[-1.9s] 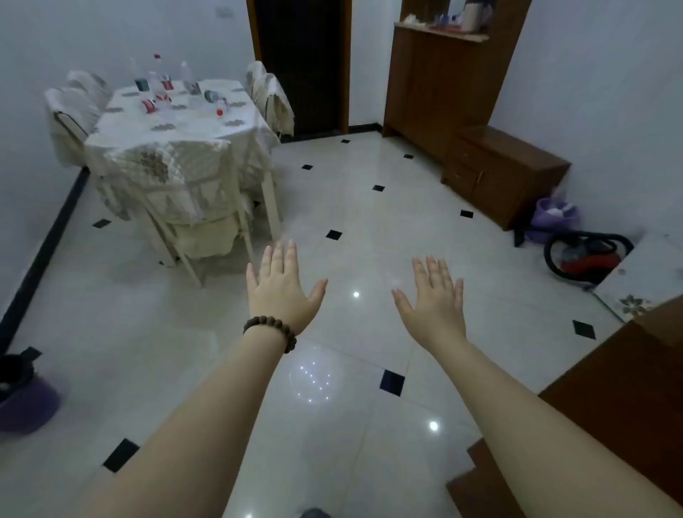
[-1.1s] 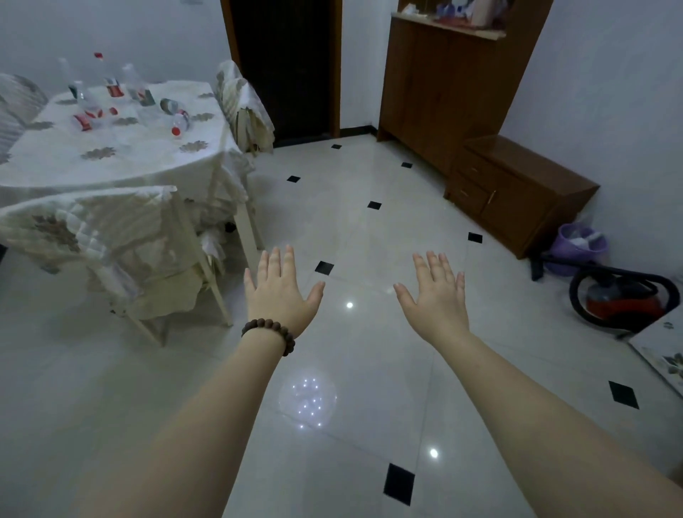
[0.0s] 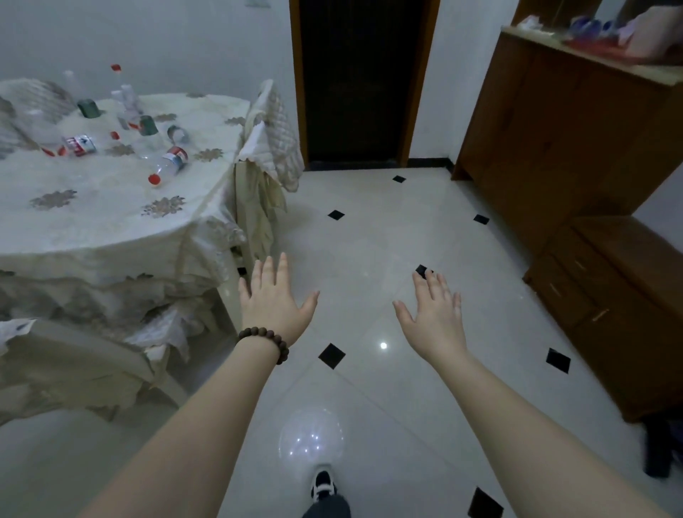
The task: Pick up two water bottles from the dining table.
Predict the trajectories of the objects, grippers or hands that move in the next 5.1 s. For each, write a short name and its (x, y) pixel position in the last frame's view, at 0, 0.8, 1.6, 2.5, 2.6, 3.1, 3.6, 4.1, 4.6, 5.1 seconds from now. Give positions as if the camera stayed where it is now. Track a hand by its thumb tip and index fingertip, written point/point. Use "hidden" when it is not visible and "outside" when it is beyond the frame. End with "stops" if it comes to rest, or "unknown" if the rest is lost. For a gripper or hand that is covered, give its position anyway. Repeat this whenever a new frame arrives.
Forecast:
red-capped water bottle with red label: (169, 166) (169, 166) (169, 166) (171, 141) (177, 129) (199, 98) (207, 101) (211, 80) (259, 64) (353, 83)
white-capped water bottle with green label: (176, 135) (176, 135) (176, 135) (176, 135) (176, 135) (177, 133) (173, 141) (174, 108) (222, 79) (326, 83)
left hand: (313, 285)/(280, 250) (222, 158)/(190, 147) (160, 141)/(130, 141) (137, 136)/(116, 144) (148, 130)/(127, 137) (188, 117)/(168, 122) (190, 128)/(171, 134) (192, 98)/(177, 102) (234, 77)/(220, 77) (326, 83)/(317, 77)
right hand: (399, 298)/(418, 271) (276, 150)/(282, 136) (189, 127)/(181, 116) (184, 142)/(173, 131) (189, 132)/(183, 121) (207, 106)/(208, 100) (216, 107)/(215, 102) (215, 87)/(217, 85) (257, 74)/(264, 69) (343, 89)/(356, 87)

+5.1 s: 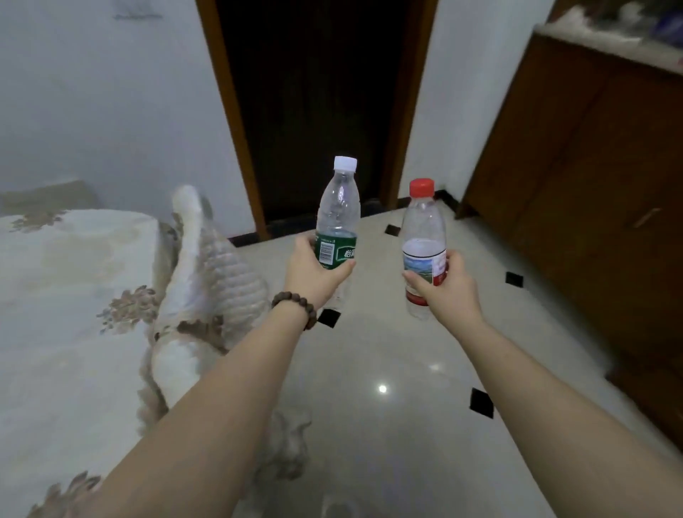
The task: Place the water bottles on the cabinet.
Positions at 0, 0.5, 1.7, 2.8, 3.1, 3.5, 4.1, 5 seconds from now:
red-capped water bottle with red label: (424, 248) outside hidden hidden hidden hidden hidden hidden
white-capped water bottle with green label: (337, 230) (668, 355) hidden hidden hidden hidden hidden hidden
left hand: (355, 260)/(324, 238) (682, 410)/(640, 357) unknown
right hand: (405, 272)/(431, 256) outside unknown

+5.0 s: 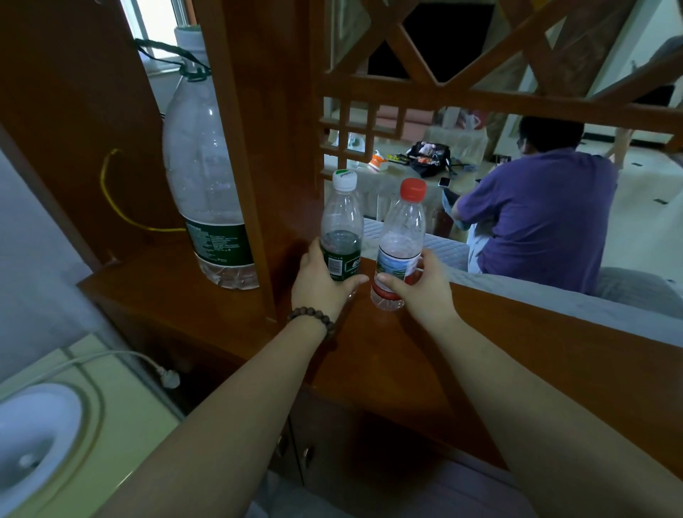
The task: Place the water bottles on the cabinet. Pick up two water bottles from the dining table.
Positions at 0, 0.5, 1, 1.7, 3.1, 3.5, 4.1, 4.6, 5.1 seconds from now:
left hand: (369, 277)/(325, 238) (366, 316)/(328, 278) (456, 434)/(432, 363) unknown
right hand: (377, 275)/(406, 251) (414, 308)/(436, 282) (511, 455)/(551, 422) unknown

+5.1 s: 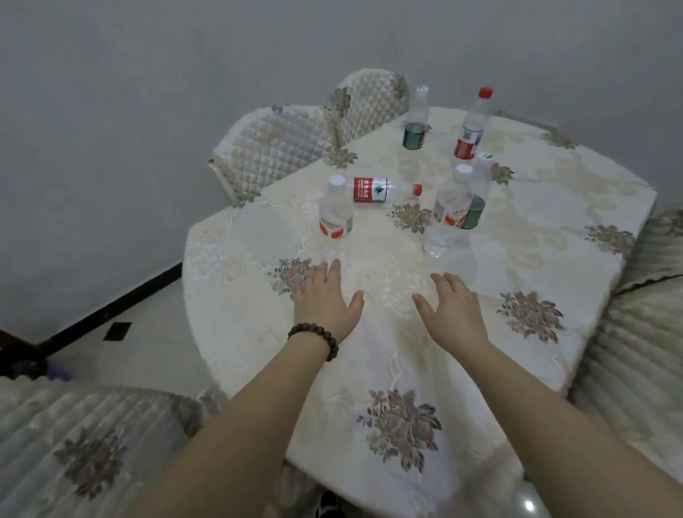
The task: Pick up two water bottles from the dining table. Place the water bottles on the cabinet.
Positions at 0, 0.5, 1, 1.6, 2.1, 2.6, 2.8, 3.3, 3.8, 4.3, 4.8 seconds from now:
white-capped clear bottle with red and white label: (335, 219) (335, 219) (349, 206) (361, 200) (438, 197) (677, 327) outside hidden hidden hidden hidden
white-capped clear bottle with red and white label: (449, 213) (449, 213) (451, 210) (450, 215) (516, 236) outside outside hidden hidden hidden hidden
left hand: (358, 287)/(333, 256) (357, 231)/(309, 208) (366, 217)/(344, 203) (379, 216)/(357, 199) (457, 217)/(434, 198) outside/(669, 316) outside unknown
right hand: (417, 293)/(435, 273) (414, 271)/(434, 257) (427, 228)/(468, 214) (437, 209)/(467, 201) (496, 238)/(536, 228) outside outside unknown

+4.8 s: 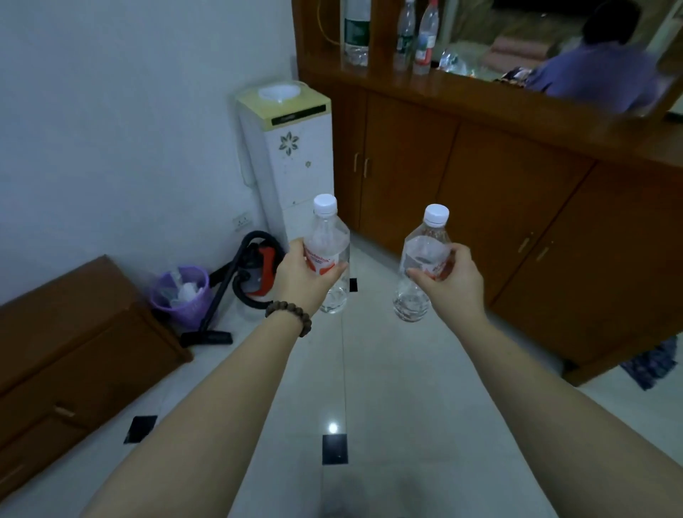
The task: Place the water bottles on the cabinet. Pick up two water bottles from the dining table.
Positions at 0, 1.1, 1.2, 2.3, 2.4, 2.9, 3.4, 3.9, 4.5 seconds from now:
white-capped clear bottle with red and white label: (327, 252) (366, 86) (368, 73) (392, 35) (393, 36) (393, 35) (392, 35) (392, 35) hidden
white-capped clear bottle with red and white label: (423, 263) (417, 101) (418, 87) (413, 38) (413, 37) (413, 37) (413, 38) (413, 38) hidden
left hand: (347, 259)/(321, 245) (376, 89)/(363, 82) (379, 76)/(366, 69) (395, 38)/(390, 29) (396, 38)/(390, 28) (396, 39)/(387, 28) (394, 57)/(387, 46) (413, 91)/(421, 81) (418, 191)/(450, 188)
right hand: (408, 269)/(437, 246) (408, 99)/(428, 89) (410, 85)/(430, 76) (407, 36)/(420, 27) (406, 36)/(419, 27) (407, 36)/(423, 27) (412, 57)/(426, 54) (425, 100)/(443, 102) (401, 218)/(412, 240)

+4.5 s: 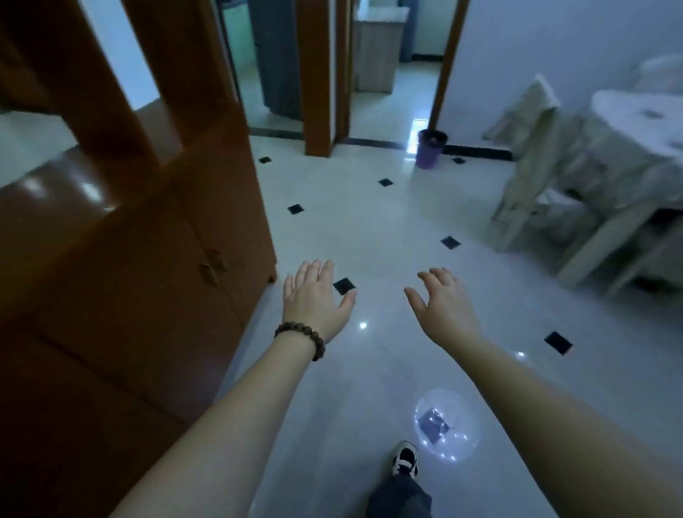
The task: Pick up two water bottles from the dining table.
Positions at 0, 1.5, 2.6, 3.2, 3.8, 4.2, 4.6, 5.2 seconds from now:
left hand: (351, 285)/(327, 257) (659, 175)/(646, 157) outside outside outside outside outside outside
right hand: (409, 287)/(422, 274) outside outside outside outside outside outside outside

